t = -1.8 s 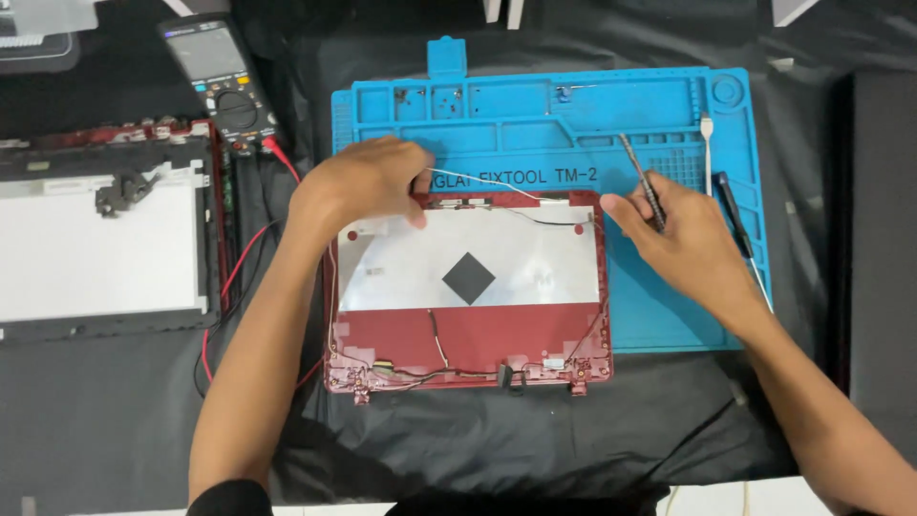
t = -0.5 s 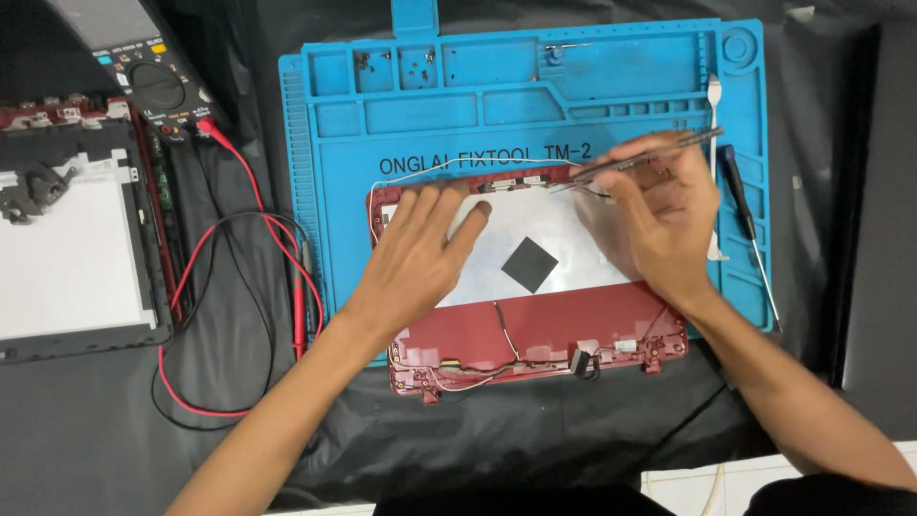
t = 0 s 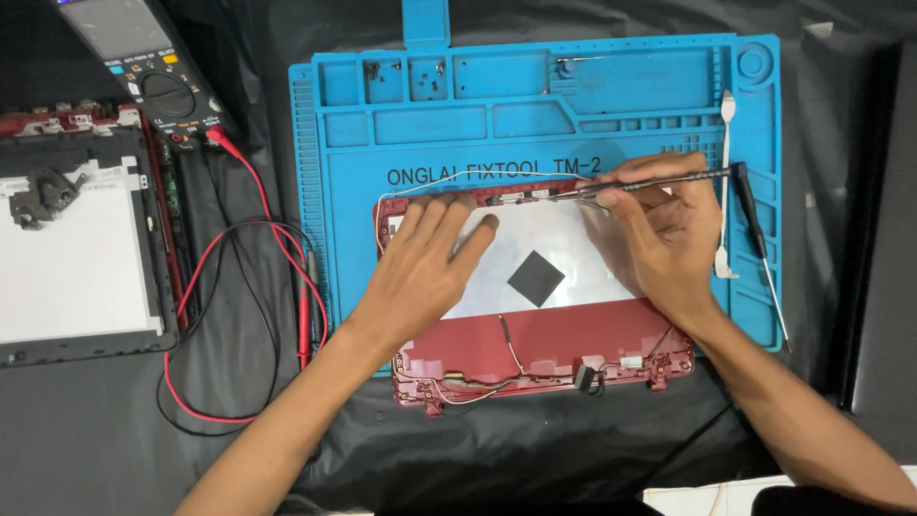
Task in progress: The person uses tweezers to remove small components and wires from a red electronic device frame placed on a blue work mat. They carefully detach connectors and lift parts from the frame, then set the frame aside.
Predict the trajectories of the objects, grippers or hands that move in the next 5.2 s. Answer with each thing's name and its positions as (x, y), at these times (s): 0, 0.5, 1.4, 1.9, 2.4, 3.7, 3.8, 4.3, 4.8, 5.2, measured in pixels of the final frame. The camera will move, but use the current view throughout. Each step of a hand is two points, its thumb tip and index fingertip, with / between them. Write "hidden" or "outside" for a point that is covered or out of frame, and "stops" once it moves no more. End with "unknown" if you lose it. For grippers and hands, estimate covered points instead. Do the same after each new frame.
metal tweezers: (642, 183) (638, 189) (636, 209) (625, 221) (601, 241) (582, 248) (582, 249) (648, 212) (726, 178) (752, 227)
left hand: (459, 250)/(485, 216) (457, 247)/(488, 214) (453, 248)/(492, 203) (459, 249)/(492, 204) (469, 242)/(479, 206) (456, 232)/(483, 200) (451, 232)/(486, 199) (456, 238)/(485, 192) (444, 227)/(456, 203) (429, 211)/(436, 187)
right hand: (605, 197)/(631, 174) (604, 201)/(629, 181) (606, 215)/(629, 198) (599, 228)/(616, 214) (582, 252)/(592, 236) (556, 259)/(570, 243) (556, 258)/(571, 243) (616, 217)/(629, 202) (682, 219)/(732, 220) (702, 260)/(748, 267)

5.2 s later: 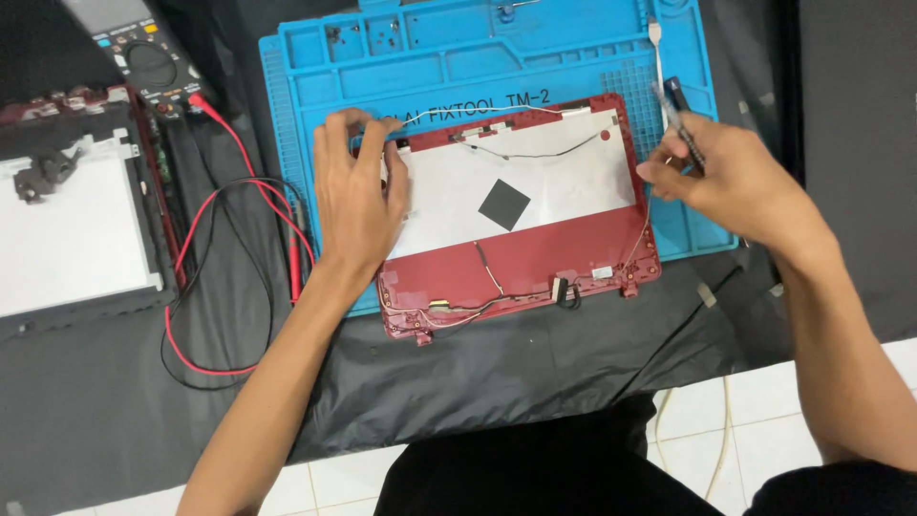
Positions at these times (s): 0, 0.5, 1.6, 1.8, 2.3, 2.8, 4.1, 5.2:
red laptop lid with silver foil and wires: (504, 218) (512, 217) (508, 220) (507, 218) (515, 205) (572, 201) outside outside
metal tweezers: (681, 132) (640, 93) (540, 321) (556, 279) (689, 190) (809, 194) hidden (655, 113)
left hand: (392, 151)/(395, 125) (381, 153)/(387, 126) (376, 151)/(384, 135) (376, 156)/(378, 135) (418, 256)/(394, 221) (425, 240)/(397, 195) outside (529, 30)/outside
right hand: (645, 172)/(685, 169) (608, 87)/(632, 96) (557, 310)/(550, 291) (563, 301)/(567, 267) (652, 214)/(675, 206) (761, 200)/(785, 213) outside (662, 135)/(650, 109)

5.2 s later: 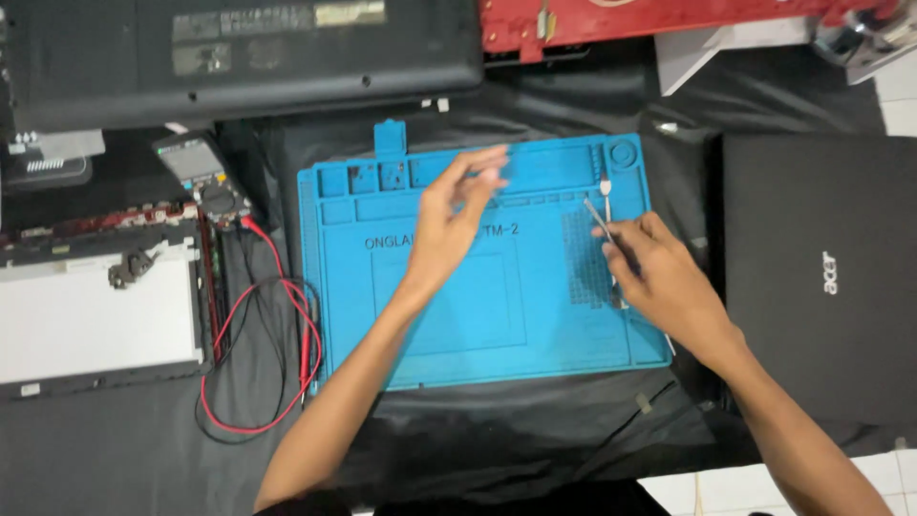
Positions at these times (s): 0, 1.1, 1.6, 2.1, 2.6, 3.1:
metal tweezers: (606, 234) (667, 201) stops
black laptop base with labels: (244, 46) (244, 46) (295, 27) (297, 28) (252, 16) (238, 22)
left hand: (490, 173)/(500, 148) (425, 224)/(425, 198) (372, 198)/(388, 190) stops
right hand: (610, 253)/(600, 231) (507, 183)/(499, 170) (352, 9)/(312, 18) (343, 2)/outside (312, 31)/(286, 23) (305, 71)/(270, 63)

